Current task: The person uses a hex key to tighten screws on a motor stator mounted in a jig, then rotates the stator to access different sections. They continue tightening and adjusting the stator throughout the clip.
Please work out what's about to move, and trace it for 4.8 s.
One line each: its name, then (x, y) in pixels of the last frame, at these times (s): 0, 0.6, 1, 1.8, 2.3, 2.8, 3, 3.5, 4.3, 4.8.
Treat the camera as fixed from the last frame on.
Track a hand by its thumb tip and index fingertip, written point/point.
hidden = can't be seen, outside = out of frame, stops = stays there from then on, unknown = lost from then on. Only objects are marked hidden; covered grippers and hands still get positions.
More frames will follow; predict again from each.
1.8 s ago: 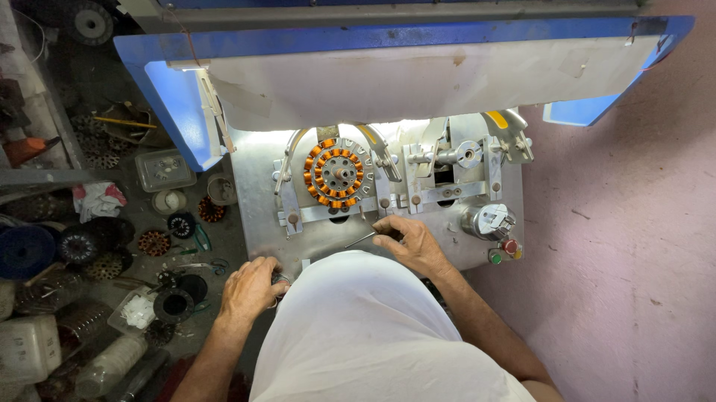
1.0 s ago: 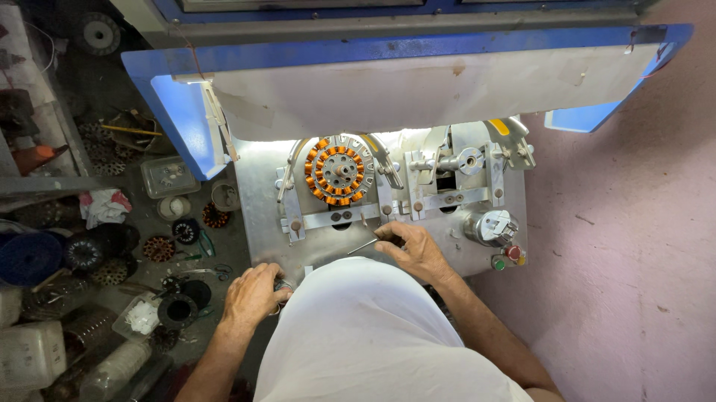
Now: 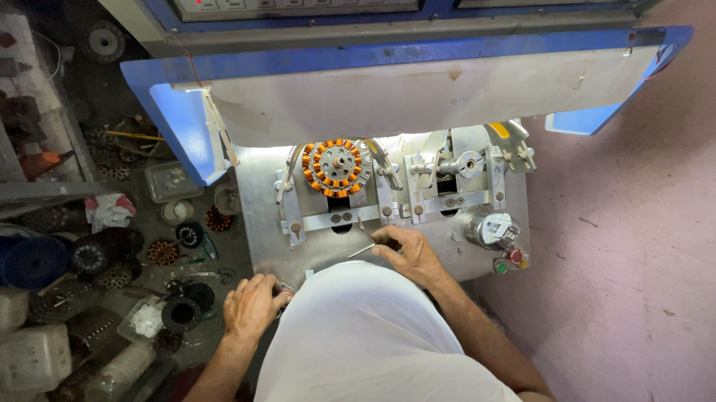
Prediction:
metal hex key: (368, 233) (370, 215) (368, 213) (371, 209) (369, 201) (367, 204) (362, 208) (368, 198) (358, 214) (359, 208)
motor stator with copper windings: (337, 166) (337, 166) (332, 192) (333, 185) (331, 183) (332, 180) stops
left hand: (291, 298)/(275, 291) (338, 222)/(341, 214) (356, 198)/(361, 190) (365, 200)/(367, 198) (363, 199)/(365, 198) (363, 205)/(369, 198) (360, 192)/(370, 187) (355, 188)/(362, 188) (355, 179)/(364, 179) (355, 176)/(367, 177)
right hand: (373, 249)/(374, 239) (371, 230)/(374, 221) (367, 220)/(371, 214) (370, 223)/(374, 206) (375, 225)/(375, 218) (370, 219)/(377, 221) (371, 225)/(373, 225) (369, 208)/(368, 197) (359, 221)/(354, 242) (362, 213)/(359, 243)

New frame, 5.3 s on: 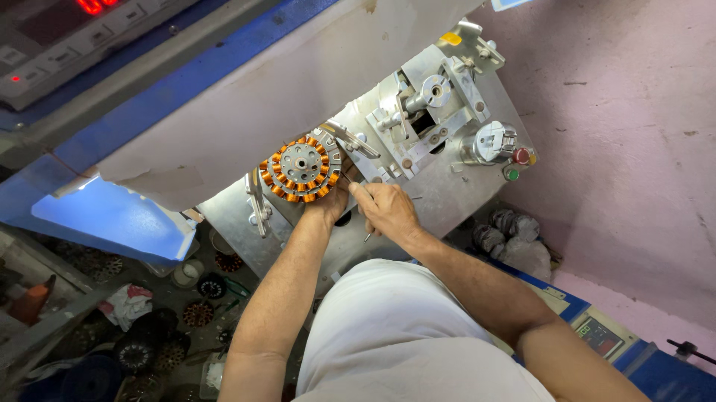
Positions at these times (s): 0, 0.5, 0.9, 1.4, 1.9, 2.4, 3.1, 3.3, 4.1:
metal hex key: (349, 181) (351, 188) (355, 186) (367, 194) (369, 190) (349, 184) (354, 189) stops
right hand: (354, 185)/(363, 215) (357, 196)/(354, 188) (344, 198)/(353, 184) (380, 213)/(373, 184) (371, 202)/(369, 170) (349, 196)/(351, 180) (362, 200)/(361, 187) (364, 199)/(364, 187) (359, 201)/(365, 198)

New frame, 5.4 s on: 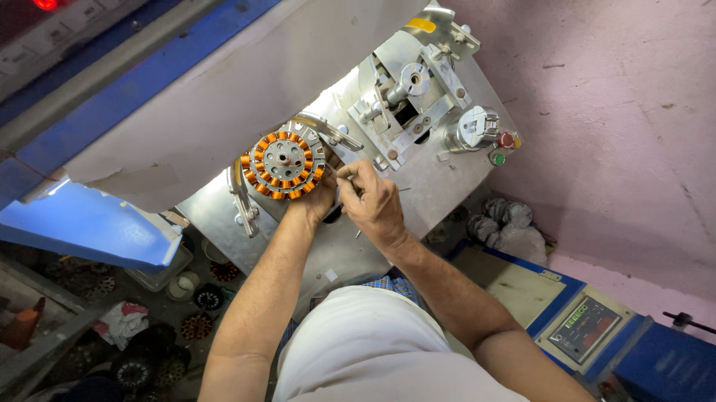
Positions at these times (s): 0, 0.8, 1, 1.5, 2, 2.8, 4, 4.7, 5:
metal hex key: (338, 175) (337, 175) (337, 181) (338, 179) (341, 190) (343, 188) (336, 178) (327, 173) (325, 172)
left hand: (321, 147)/(328, 147) (317, 158)/(327, 152) (314, 155)/(324, 150) (306, 154)/(320, 147) (300, 153)/(316, 141) (304, 153)/(318, 144) (311, 153)/(321, 147) (302, 138)/(318, 117) (294, 139)/(317, 118)
right hand: (341, 183)/(344, 177) (342, 181)/(344, 161) (339, 185)/(338, 176) (347, 190)/(344, 179) (350, 201)/(352, 197) (347, 196)/(356, 201) (336, 184)/(341, 193) (329, 182)/(338, 181) (331, 180)/(336, 179)

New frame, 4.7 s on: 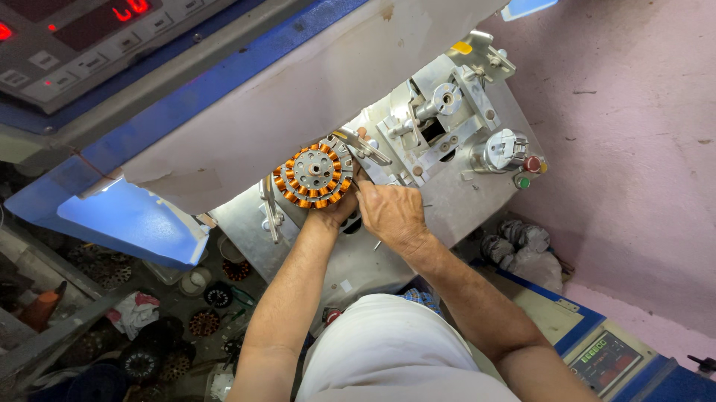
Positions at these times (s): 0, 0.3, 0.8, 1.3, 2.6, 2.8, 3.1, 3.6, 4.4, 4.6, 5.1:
metal hex key: (357, 185) (355, 184) (359, 186) (400, 181) (380, 165) (369, 160) (363, 159) (366, 158) (332, 165) (338, 183) (365, 168)
left hand: (333, 149)/(351, 130) (326, 149)/(350, 131) (334, 151)/(354, 133) (350, 148)/(363, 127) (367, 154)/(372, 128) (366, 154)/(371, 126) (368, 153)/(370, 125) (369, 154)/(369, 125) (372, 154)/(368, 124) (373, 155)/(367, 124) (367, 158)/(364, 129)
right hand: (358, 195)/(366, 195) (360, 193)/(364, 192) (359, 195)/(366, 189) (408, 212)/(404, 194) (389, 192)/(383, 169) (378, 187)/(373, 165) (373, 184)/(366, 162) (375, 184)/(368, 162) (343, 210)/(351, 200) (366, 210)/(352, 195) (391, 195)/(370, 171)

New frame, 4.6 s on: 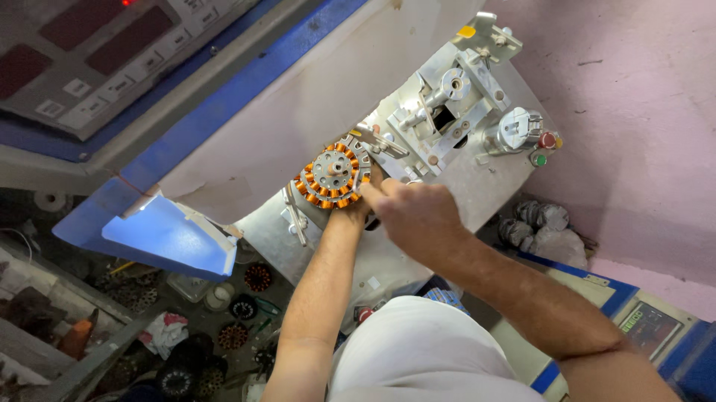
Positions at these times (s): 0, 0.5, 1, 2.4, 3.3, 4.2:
metal hex key: (357, 181) (381, 162) (382, 158) (423, 163) (407, 150) (389, 174)
left hand: (385, 149)/(377, 118) (379, 152)/(373, 123) (354, 147)/(362, 124) (374, 145)/(373, 124) (350, 137)/(363, 120) (372, 141)/(378, 122)
right hand: (388, 205)/(372, 191) (410, 187)/(386, 165) (413, 185)/(388, 165) (408, 167)/(418, 142) (417, 150)/(413, 141) (400, 148)/(385, 134)

